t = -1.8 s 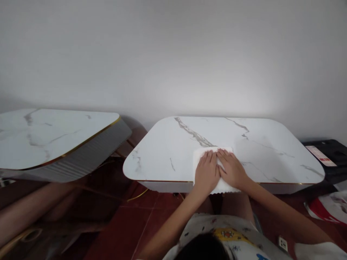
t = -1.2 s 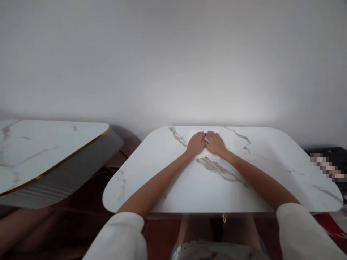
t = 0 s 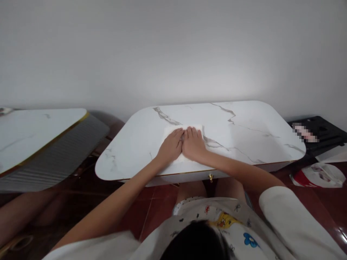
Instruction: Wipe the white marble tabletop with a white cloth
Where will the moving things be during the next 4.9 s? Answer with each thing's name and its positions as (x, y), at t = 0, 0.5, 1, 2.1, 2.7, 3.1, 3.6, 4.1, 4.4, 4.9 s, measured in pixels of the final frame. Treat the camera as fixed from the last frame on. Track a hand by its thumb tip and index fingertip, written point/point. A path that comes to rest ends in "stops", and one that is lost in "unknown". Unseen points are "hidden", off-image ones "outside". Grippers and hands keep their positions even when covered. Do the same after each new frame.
white cleaning cloth: (183, 143) (207, 158) (203, 117) (208, 148) (229, 135) (214, 115) (222, 110) (219, 140) (226, 161) (244, 135)
left hand: (181, 139)/(186, 130) (205, 151)/(211, 140) (200, 113)/(206, 110) (208, 142)/(210, 132) (228, 131)/(231, 123) (214, 109)/(217, 106) (223, 106)/(225, 103) (218, 136)/(221, 126) (227, 155)/(228, 140) (245, 128)/(247, 122)
right hand: (184, 140)/(185, 129) (211, 153)/(210, 140) (205, 115)/(205, 109) (210, 144)/(209, 132) (232, 132)/(230, 123) (217, 111)/(216, 105) (225, 108)/(224, 102) (223, 137)/(220, 126) (231, 156)/(226, 141) (248, 130)/(244, 121)

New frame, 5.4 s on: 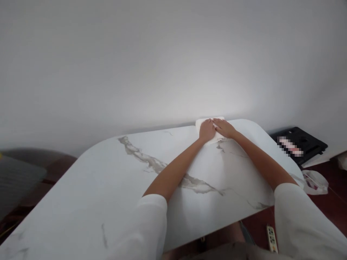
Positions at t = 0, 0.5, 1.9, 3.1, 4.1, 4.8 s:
white cleaning cloth: (213, 129) (227, 130) (235, 143) (264, 176) (248, 126) (162, 137)
left hand: (213, 125)/(215, 122) (228, 127)/(227, 121) (238, 139)/(236, 131) (270, 169)/(264, 155) (251, 123)/(250, 119) (162, 134)/(165, 126)
right hand: (216, 127)/(213, 121) (230, 128)/(227, 121) (239, 139)/(234, 131) (272, 168)/(263, 155) (253, 123)/(248, 118) (167, 134)/(165, 128)

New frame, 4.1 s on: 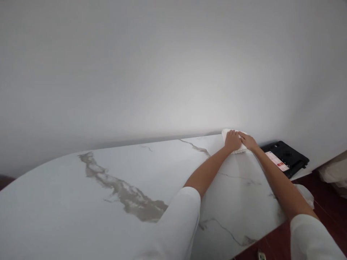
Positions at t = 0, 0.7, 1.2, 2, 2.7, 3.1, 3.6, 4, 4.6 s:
white cleaning cloth: (236, 141) (139, 154) (52, 173) outside (84, 167) (122, 159) (47, 258) outside (128, 175)
left hand: (239, 138)/(237, 134) (139, 151)/(145, 141) (44, 170)/(63, 156) outside (83, 162)/(94, 151) (117, 155)/(126, 145) (46, 248)/(74, 210) outside/(91, 240) (126, 168)/(131, 158)
right hand: (240, 138)/(235, 132) (144, 150)/(144, 143) (37, 176)/(56, 160) outside (83, 164)/(89, 153) (118, 159)/(125, 146) outside/(66, 219) outside/(86, 254) (131, 175)/(132, 161)

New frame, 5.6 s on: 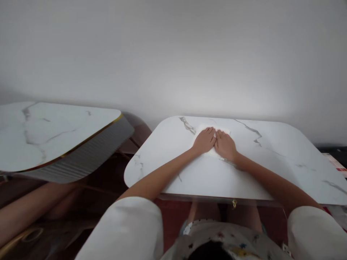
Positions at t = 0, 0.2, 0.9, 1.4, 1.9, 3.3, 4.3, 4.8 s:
white cleaning cloth: (214, 142) (209, 156) (229, 150) (216, 125) (228, 124) (248, 150) (251, 131) (249, 167)
left hand: (214, 136)/(216, 130) (209, 152)/(210, 142) (230, 146)/(230, 139) (217, 121)/(217, 118) (229, 121)/(229, 118) (250, 144)/(249, 137) (254, 128)/(254, 122) (251, 163)/(250, 150)
right hand: (216, 140)/(217, 131) (211, 156)/(211, 144) (233, 149)/(230, 139) (220, 123)/(218, 117) (231, 123)/(231, 117) (254, 148)/(248, 137) (257, 130)/(256, 123) (255, 165)/(251, 150)

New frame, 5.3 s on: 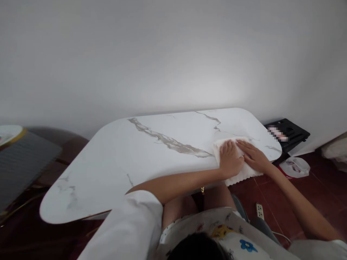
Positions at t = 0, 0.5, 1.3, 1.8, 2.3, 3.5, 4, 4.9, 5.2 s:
white cleaning cloth: (237, 160) (225, 128) (230, 120) (242, 153) (260, 142) (187, 116) (125, 124) (85, 198) (112, 170)
left hand: (239, 156)/(232, 142) (227, 123)/(224, 116) (234, 117)/(231, 110) (245, 149)/(241, 137) (263, 136)/(259, 128) (187, 114)/(189, 111) (122, 121)/(127, 115) (82, 195)/(88, 174) (108, 163)/(112, 151)
right hand: (242, 154)/(233, 142) (229, 123)/(224, 117) (235, 117)/(232, 112) (248, 148)/(242, 137) (266, 138)/(259, 129) (189, 114)/(189, 110) (123, 120)/(127, 116) (85, 194)/(85, 174) (112, 165)/(113, 151)

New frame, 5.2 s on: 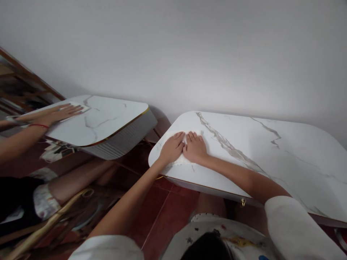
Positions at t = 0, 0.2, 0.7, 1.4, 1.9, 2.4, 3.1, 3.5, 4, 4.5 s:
white cleaning cloth: (183, 148) (189, 131) (204, 114) (197, 141) (211, 168) (218, 133) (228, 119) (231, 131) (234, 173) (245, 146)
left hand: (182, 142)/(185, 134) (189, 126)/(192, 121) (203, 111)/(206, 110) (197, 137)/(201, 130) (212, 163)/(213, 149) (219, 129)/(221, 123) (228, 114)/(229, 113) (233, 127)/(235, 122) (236, 168)/(239, 154) (247, 142)/(249, 135)
right hand: (185, 144)/(187, 134) (190, 128)/(193, 121) (205, 113)/(207, 108) (197, 141)/(202, 131) (213, 167)/(215, 152) (221, 131)/(222, 124) (230, 116)/(230, 111) (235, 130)/(236, 122) (240, 173)/(239, 157) (250, 145)/(248, 134)

